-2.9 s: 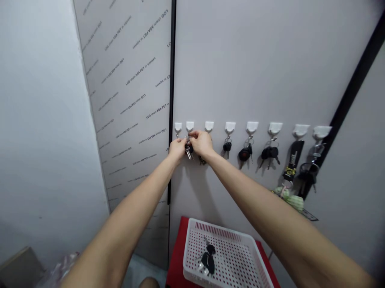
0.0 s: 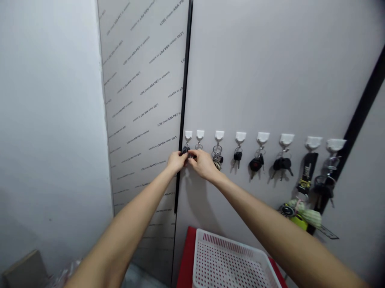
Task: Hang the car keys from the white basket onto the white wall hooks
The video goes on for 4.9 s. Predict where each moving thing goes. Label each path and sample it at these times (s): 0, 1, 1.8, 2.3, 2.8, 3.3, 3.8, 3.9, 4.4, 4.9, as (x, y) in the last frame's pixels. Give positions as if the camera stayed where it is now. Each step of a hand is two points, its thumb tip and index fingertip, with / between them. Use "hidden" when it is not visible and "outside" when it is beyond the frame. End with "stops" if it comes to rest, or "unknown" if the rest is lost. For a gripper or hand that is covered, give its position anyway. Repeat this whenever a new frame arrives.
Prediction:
bunch of black and silver keys: (199, 155) (199, 155) (199, 155) (199, 155) (199, 155) (201, 141) (196, 143) (199, 140) (252, 245) (249, 277)
black keys with ball charm: (187, 151) (193, 153) (191, 149) (196, 150) (192, 142) (201, 133) (201, 134) (201, 132) (248, 224) (246, 269)
bunch of brass and silver keys: (217, 158) (217, 158) (218, 161) (227, 147) (223, 211) (238, 254) (236, 262) (236, 261) (274, 283) (274, 283)
left hand: (187, 155)/(187, 159) (229, 175)/(212, 145) (197, 162)/(194, 148) (196, 153)/(194, 150) (195, 144)/(194, 145) (201, 136)/(197, 138) (198, 135)/(196, 137) (199, 132)/(196, 134) (233, 220)/(237, 222) (229, 256)/(233, 246)
right hand: (191, 158)/(187, 153) (235, 175)/(251, 147) (214, 166)/(218, 156) (226, 143)/(223, 140) (225, 200)/(219, 199) (241, 248)/(233, 247) (241, 260)/(232, 259) (240, 260)/(231, 258) (256, 191)/(254, 183) (272, 159)/(266, 154)

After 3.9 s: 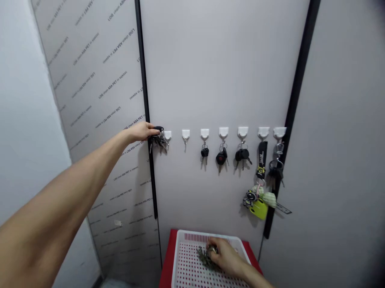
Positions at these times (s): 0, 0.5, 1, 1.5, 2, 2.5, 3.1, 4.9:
bunch of black and silver keys: (162, 142) (214, 240) (216, 272) (219, 271) (219, 271) hidden hidden hidden
black keys with ball charm: (156, 134) (204, 222) (211, 266) (230, 277) (230, 277) hidden hidden hidden
bunch of brass and silver keys: (208, 257) (221, 280) (221, 280) (221, 280) (221, 280) hidden hidden hidden
pair of black keys: (205, 153) (205, 153) (205, 153) (206, 148) (201, 131) (211, 261) hidden hidden
black car key with red emblem: (221, 158) (221, 158) (222, 155) (224, 138) (212, 168) (223, 267) hidden hidden
bunch of round-headed black keys: (242, 155) (242, 155) (242, 155) (242, 155) (242, 155) (242, 155) (251, 144) hidden
black strap keychain with neon green tag: (259, 197) (259, 197) (259, 197) (259, 197) (259, 197) (259, 197) (274, 179) (218, 248)
black keys on silver carabiner: (276, 166) (276, 166) (276, 166) (276, 166) (276, 166) (276, 166) hidden (280, 153)
left hand: (161, 133)/(160, 136) (200, 218)/(205, 218) (202, 253)/(207, 241) (210, 149)/(208, 153) (204, 130)/(205, 128) (210, 247)/(215, 240) (255, 144)/(250, 147) (207, 263)/(208, 254)
right hand: (214, 253)/(207, 253) (219, 185)/(218, 177) (229, 153)/(224, 148) (234, 131)/(227, 129) (228, 160)/(218, 162) (235, 236)/(225, 238) (279, 139)/(274, 143) (294, 148)/(288, 149)

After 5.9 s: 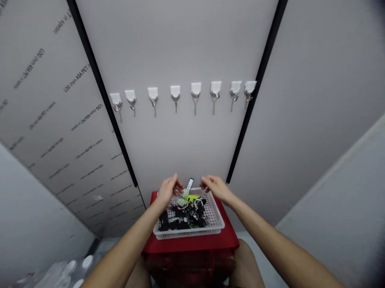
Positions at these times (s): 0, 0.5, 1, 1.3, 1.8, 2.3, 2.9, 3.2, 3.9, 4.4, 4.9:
black keys on silver carabiner: hidden hidden hidden (190, 207) (192, 198) (195, 193) (247, 125) (250, 119) (241, 128) stops
left hand: (177, 174)/(181, 187) (182, 141)/(191, 164) (180, 207)/(180, 208) (179, 211)/(180, 210) (187, 199)/(190, 196) (197, 188)/(198, 188) (230, 157)/(231, 151) (220, 163)/(222, 158) (164, 221)/(170, 213) (165, 217)/(169, 218) (179, 193)/(176, 194)
right hand: (202, 178)/(204, 188) (209, 139)/(206, 163) (194, 200)/(195, 201) (197, 198)/(196, 202) (198, 189)/(197, 192) (196, 197)/(195, 196) (246, 116)/(243, 123) (248, 106)/(244, 113) (192, 209)/(188, 208) (190, 220)/(185, 219) (184, 208)/(180, 198)

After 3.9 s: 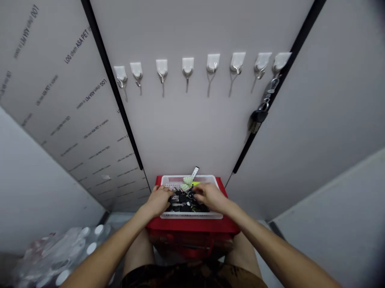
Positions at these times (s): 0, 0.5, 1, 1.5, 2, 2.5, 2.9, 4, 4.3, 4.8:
pair of black keys: hidden hidden hidden hidden hidden hidden hidden (185, 200) (183, 195) (196, 171)
bunch of round-headed black keys: hidden hidden (182, 180) (198, 173) (250, 96) (246, 96) (251, 97) stops
left hand: (168, 203)/(174, 196) (169, 200)/(173, 201) (184, 178)/(181, 179) (191, 176)/(195, 173) (245, 121)/(253, 97) (237, 122)/(236, 105) (190, 204)/(194, 200) (182, 191)/(183, 193) (183, 184)/(185, 186) (204, 177)/(203, 167)
right hand: (196, 195)/(192, 193) (193, 204)/(188, 203) (189, 193)/(185, 183) (205, 165)/(204, 168) (270, 77)/(268, 78) (269, 81)/(266, 75) (204, 201)/(201, 198) (191, 197)/(187, 193) (187, 191)/(183, 190) (203, 162)/(202, 167)

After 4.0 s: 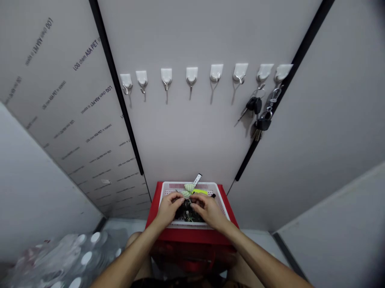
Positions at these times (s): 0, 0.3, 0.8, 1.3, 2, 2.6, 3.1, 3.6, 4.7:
pair of black keys: (186, 208) (184, 203) (198, 178) (226, 124) (229, 103) (232, 104) stops
black strap keychain with neon green tag: (196, 191) (196, 191) (196, 191) (196, 191) (196, 191) (196, 191) (196, 194) (187, 195) (188, 196)
left hand: (183, 199)/(184, 201) (184, 192)/(186, 193) (206, 185)/(205, 175) (224, 135)/(222, 121) (225, 123)/(221, 108) (190, 207)/(196, 198) (192, 211)/(195, 200) (179, 192)/(180, 190) (183, 202)/(186, 199)
right hand: (192, 205)/(189, 201) (189, 199)/(184, 198) (206, 170)/(205, 175) (237, 109)/(236, 113) (245, 90)/(242, 86) (203, 199)/(195, 191) (208, 206)/(200, 192) (206, 201)/(199, 196) (198, 216)/(196, 213)

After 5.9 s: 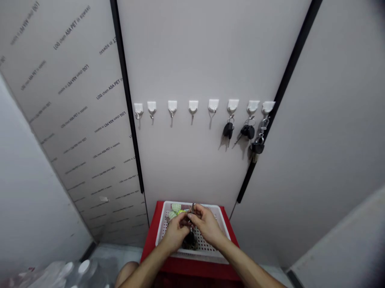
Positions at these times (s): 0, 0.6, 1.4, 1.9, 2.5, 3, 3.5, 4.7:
bunch of black and silver keys: (191, 232) (191, 229) (190, 216) (190, 208) (212, 123) (219, 114) (212, 125) (211, 129)
black strap keychain with neon green tag: (179, 211) (179, 211) (179, 211) (179, 211) (179, 211) (179, 211) (179, 211) (187, 217)
left hand: (191, 228)/(196, 214) (189, 218)/(197, 214) (190, 208)/(192, 207) (189, 195)/(190, 190) (210, 128)/(215, 116) (218, 121)/(223, 103) (214, 132)/(217, 121) (184, 222)/(184, 210)
right hand: (188, 216)/(190, 215) (192, 217)/(188, 211) (193, 211)/(192, 211) (193, 200)/(190, 205) (217, 110)/(217, 109) (226, 98)/(223, 98) (216, 116)/(214, 115) (195, 219)/(191, 212)

